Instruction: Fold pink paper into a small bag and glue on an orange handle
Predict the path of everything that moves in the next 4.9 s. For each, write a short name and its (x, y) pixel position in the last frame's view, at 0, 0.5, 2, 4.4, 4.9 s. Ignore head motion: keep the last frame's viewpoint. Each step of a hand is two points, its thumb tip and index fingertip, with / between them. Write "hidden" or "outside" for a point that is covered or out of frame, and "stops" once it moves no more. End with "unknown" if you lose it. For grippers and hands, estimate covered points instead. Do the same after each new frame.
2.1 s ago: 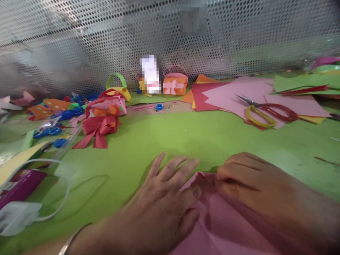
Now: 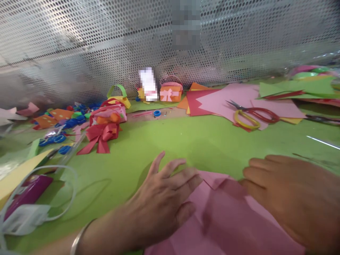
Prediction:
creased pink paper sheet: (226, 223) (221, 210) (192, 185) (204, 178) (198, 173)
left hand: (197, 205)/(205, 180) (176, 212)/(176, 170) (158, 151)/(157, 148) (168, 156)/(165, 170) (171, 159)/(164, 169)
right hand: (253, 184)/(253, 207) (226, 152)/(223, 161) (217, 168)/(214, 130) unknown

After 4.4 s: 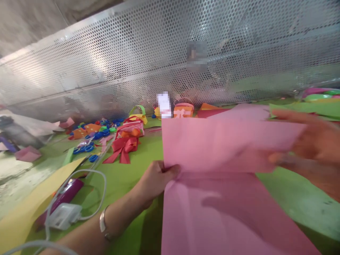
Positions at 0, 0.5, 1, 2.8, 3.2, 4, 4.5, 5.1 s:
creased pink paper sheet: (220, 191) (215, 186) (214, 189) (167, 133) (200, 182) (207, 189) (210, 187) (213, 193)
left hand: (186, 167)/(182, 181) (189, 170)/(182, 179) (185, 167)/(179, 175) (147, 141)/(146, 136) (181, 164)/(177, 166) (186, 167)/(181, 168) (186, 167)/(182, 168) (185, 170)/(182, 169)

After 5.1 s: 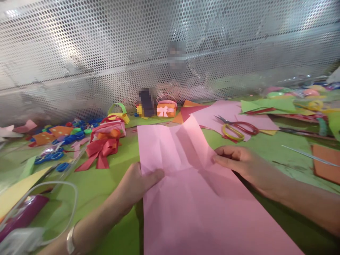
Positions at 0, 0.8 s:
creased pink paper sheet: (194, 190) (194, 197)
left hand: (167, 171)/(165, 170) (170, 182)/(173, 181)
right hand: (210, 155)/(209, 162) (208, 169)/(214, 171)

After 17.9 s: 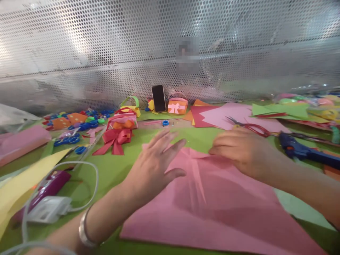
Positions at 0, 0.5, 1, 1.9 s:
creased pink paper sheet: (207, 197) (209, 199) (191, 160) (207, 184)
left hand: (184, 172)/(186, 146) (172, 168)/(165, 176) (167, 145)/(165, 144) (180, 161)/(179, 163)
right hand: (220, 150)/(210, 159) (228, 141)/(213, 128) (215, 140)/(214, 135) (210, 149)/(213, 155)

